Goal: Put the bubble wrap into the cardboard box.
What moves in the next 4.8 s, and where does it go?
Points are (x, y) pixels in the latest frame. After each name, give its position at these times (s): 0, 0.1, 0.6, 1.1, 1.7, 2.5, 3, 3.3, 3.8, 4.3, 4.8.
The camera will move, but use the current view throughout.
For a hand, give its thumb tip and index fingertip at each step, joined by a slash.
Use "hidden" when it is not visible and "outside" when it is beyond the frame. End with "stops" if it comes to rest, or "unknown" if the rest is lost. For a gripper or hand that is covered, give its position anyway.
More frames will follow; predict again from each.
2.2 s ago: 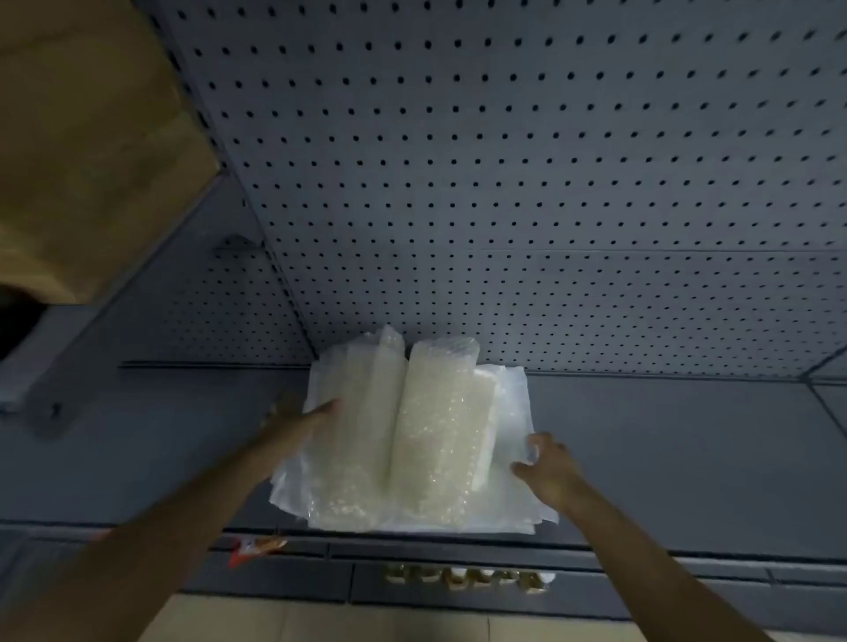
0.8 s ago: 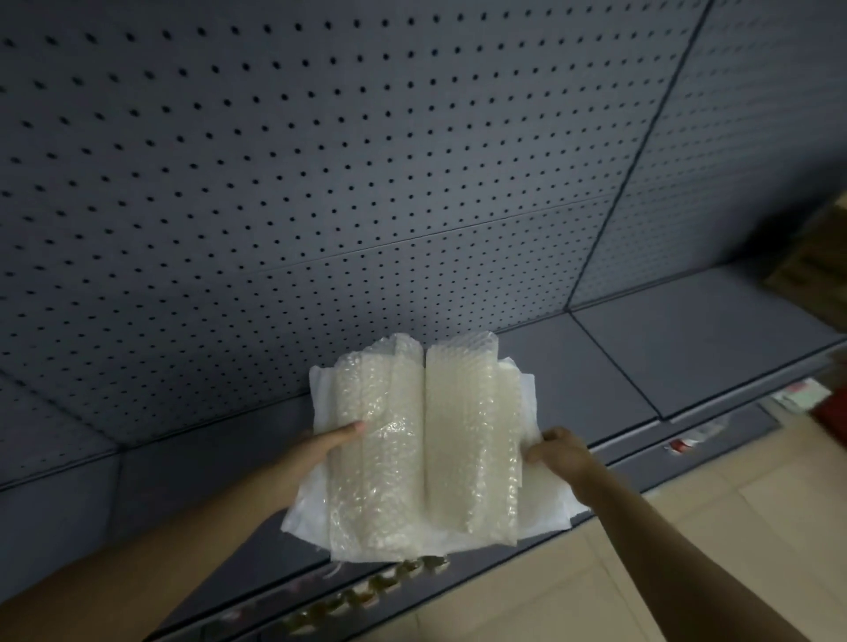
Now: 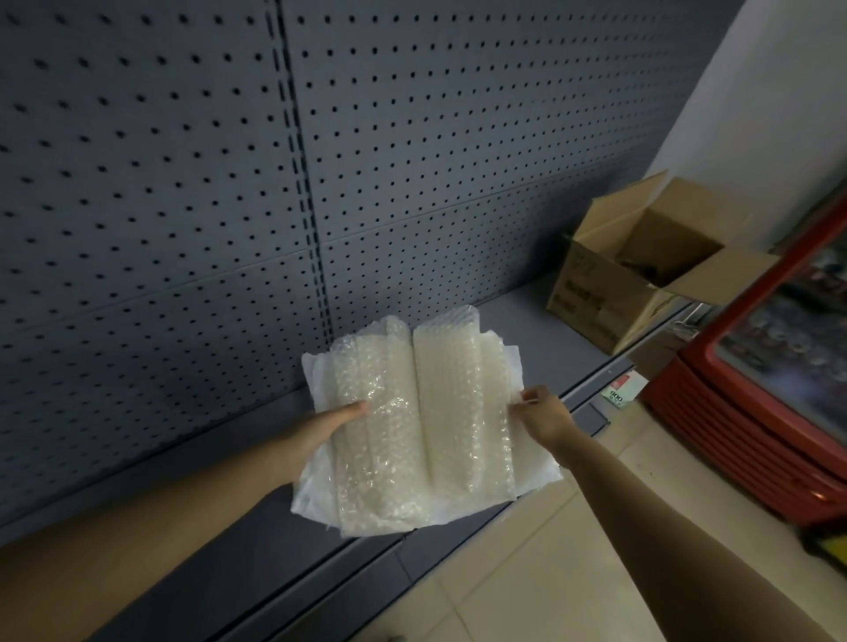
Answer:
folded bubble wrap sheet: (457, 408) (476, 386) (533, 338) (540, 330) (538, 326) (585, 241) (694, 161) (712, 225) (668, 280) (666, 282) (659, 279)
white wrapping paper: (496, 397) (517, 374) (560, 322) (562, 311) (573, 313) stops
clear bubble wrap sheet: (379, 426) (405, 408) (480, 365) (488, 362) (495, 344) stops
stack of flat white packing sheets: (423, 450) (447, 429) (509, 382) (513, 378) (530, 390) stops
left hand: (375, 401)/(362, 414) (405, 383)/(386, 400) (488, 335)/(452, 360) (489, 339)/(475, 354) (514, 318)/(481, 315) (637, 251)/(580, 255) (715, 200)/(677, 176) (728, 209)/(668, 168) (666, 278)/(662, 273) (650, 288)/(651, 287) (554, 268)/(552, 263)
right hand: (512, 404)/(517, 396) (532, 383)/(535, 377) (569, 333)/(567, 332) (569, 325)/(563, 321) (544, 329)/(546, 325) (616, 271)/(611, 220) (734, 189)/(705, 172) (707, 223)/(683, 221) (678, 272)/(672, 282) (674, 269)/(666, 278) (656, 236)/(637, 240)

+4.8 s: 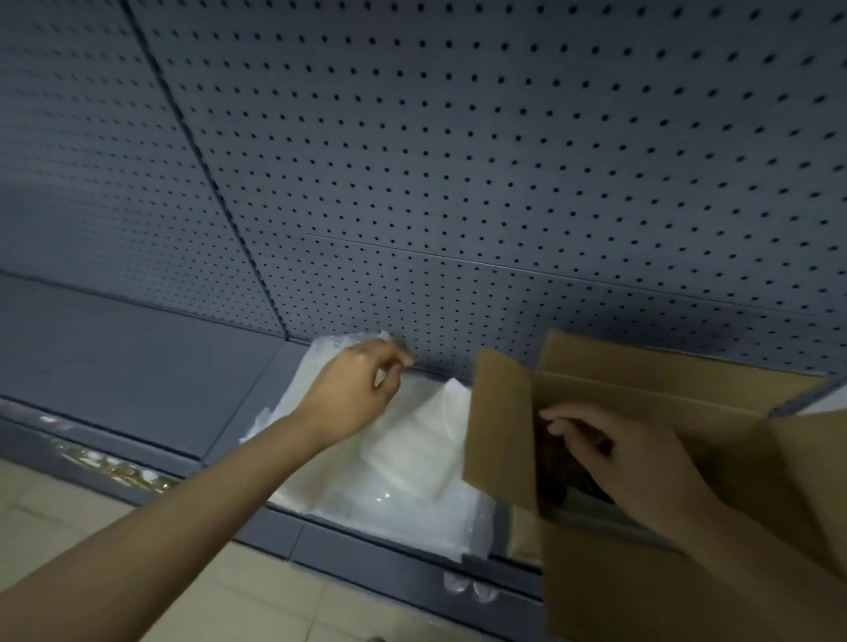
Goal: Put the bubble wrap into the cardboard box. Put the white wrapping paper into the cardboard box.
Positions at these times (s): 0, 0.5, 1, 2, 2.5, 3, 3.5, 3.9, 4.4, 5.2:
folded bubble wrap sheet: (609, 519) (609, 519) (609, 519) (609, 519) (609, 519) (763, 544) (631, 508) (630, 511) (661, 535) (661, 535)
white wrapping paper: (421, 443) (445, 436) (447, 436) (706, 429) (821, 396) (782, 459) (738, 492) (736, 511) (711, 512) (681, 522)
left hand: (396, 366)/(412, 360) (348, 432)/(364, 403) (350, 428)/(365, 402) (717, 438)/(700, 387) (829, 429)/(783, 385) (824, 562)/(791, 549) outside/(761, 532) outside/(779, 553) (681, 493)/(680, 435) (674, 500)/(662, 426)
right hand: (560, 426)/(540, 413) (438, 455)/(455, 454) (452, 450)/(472, 453) (821, 429)/(803, 439) outside outside/(837, 411) (802, 471)/(770, 467) (794, 486)/(784, 493) (779, 480)/(757, 484) (746, 523)/(723, 503)

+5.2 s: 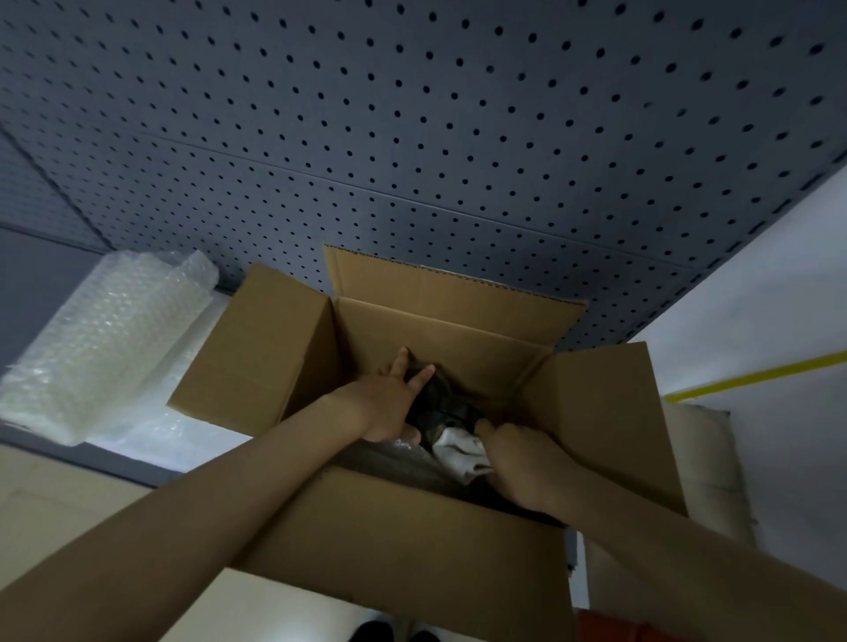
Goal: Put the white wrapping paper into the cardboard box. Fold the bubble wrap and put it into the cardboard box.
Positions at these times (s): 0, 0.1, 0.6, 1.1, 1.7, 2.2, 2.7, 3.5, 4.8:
white wrapping paper: (461, 454) (458, 454) (443, 468) (462, 453) (487, 456) (509, 460) stops
clear bubble wrap sheet: (106, 344) (106, 344) (106, 344) (106, 344) (106, 344) (106, 344) (106, 345) outside (626, 512)
left hand: (421, 432)/(436, 361) (423, 432)/(437, 361) (425, 434)/(438, 361) (416, 439)/(431, 359) (158, 372)/(185, 357) (57, 376)/(65, 338) (54, 374)/(63, 344) outside (659, 566)/(658, 499)
right hand: (485, 455)/(477, 436) (484, 459)/(471, 446) (464, 471)/(451, 464) (482, 442)/(468, 428) (233, 384)/(222, 371) (145, 411)/(147, 400) (187, 368)/(228, 371) outside unknown

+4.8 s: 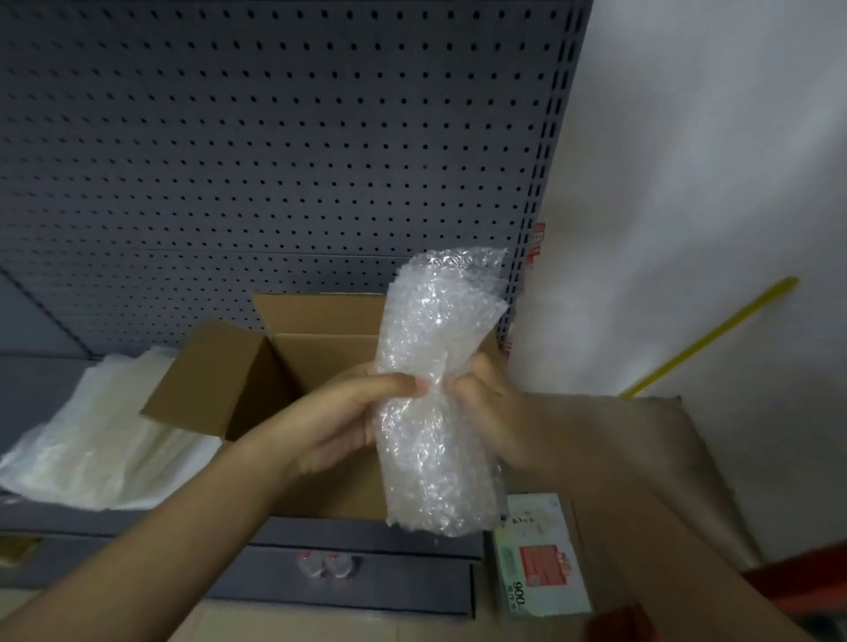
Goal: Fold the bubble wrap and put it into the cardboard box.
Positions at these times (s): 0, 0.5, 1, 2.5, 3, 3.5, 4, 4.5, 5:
clear bubble wrap sheet: (439, 390) (438, 382) (429, 399) (293, 442) hidden hidden hidden hidden hidden
clear bubble wrap sheet: (79, 437) (79, 437) (79, 437) (79, 437) (79, 437) (79, 437) (61, 414) outside outside
left hand: (426, 389)/(445, 370) (419, 373)/(433, 367) (355, 338)/(412, 371) (224, 424)/(258, 373) (122, 370)/(135, 349) outside/(1, 410) outside outside outside

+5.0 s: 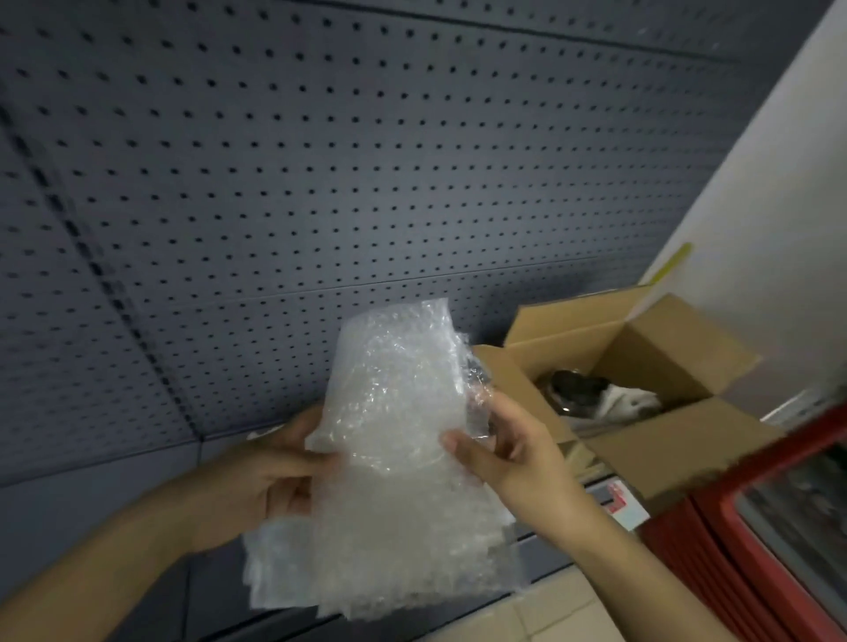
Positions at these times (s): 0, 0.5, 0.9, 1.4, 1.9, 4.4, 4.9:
clear bubble wrap sheet: (404, 457) (745, 478) (732, 337) (690, 324) (601, 363) (622, 368) (622, 368)
yellowish bubble wrap sheet: (401, 460) (401, 460) (401, 460) (401, 460) (401, 460) (464, 359) (691, 250)
left hand: (348, 469)/(364, 398) (668, 386)/(693, 412) (720, 348)/(683, 303) (636, 371)/(621, 352) (639, 403)/(631, 398) unknown
right hand: (440, 429)/(437, 389) (753, 441)/(800, 442) (819, 306)/(744, 299) (702, 320)/(695, 309) (617, 356)/(606, 350) (467, 407)/(469, 387) (696, 284)/(720, 291)

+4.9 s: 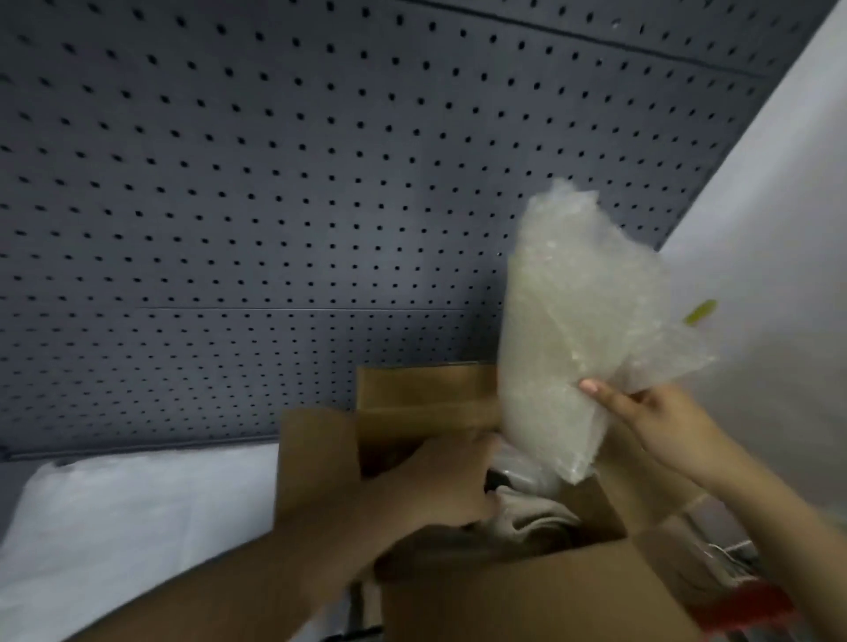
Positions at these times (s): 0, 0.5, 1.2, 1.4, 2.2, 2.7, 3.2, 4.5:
yellowish bubble wrap sheet: (576, 331) (439, 407) (415, 411) (403, 445) (384, 475) (450, 452) (450, 454) (444, 458)
left hand: (514, 497)/(515, 442) (531, 516)/(514, 460) (460, 495)/(439, 440) (452, 502)/(443, 468) (443, 515)/(421, 465) (419, 508)/(425, 435) (411, 520)/(429, 442) (408, 521)/(412, 402)
right hand: (585, 381)/(601, 404) (515, 411)/(494, 384) (483, 411)/(467, 388) (498, 469)/(482, 444) (418, 440)/(414, 449) (502, 459)/(484, 445) (512, 449)/(506, 458) (495, 439)/(479, 416)

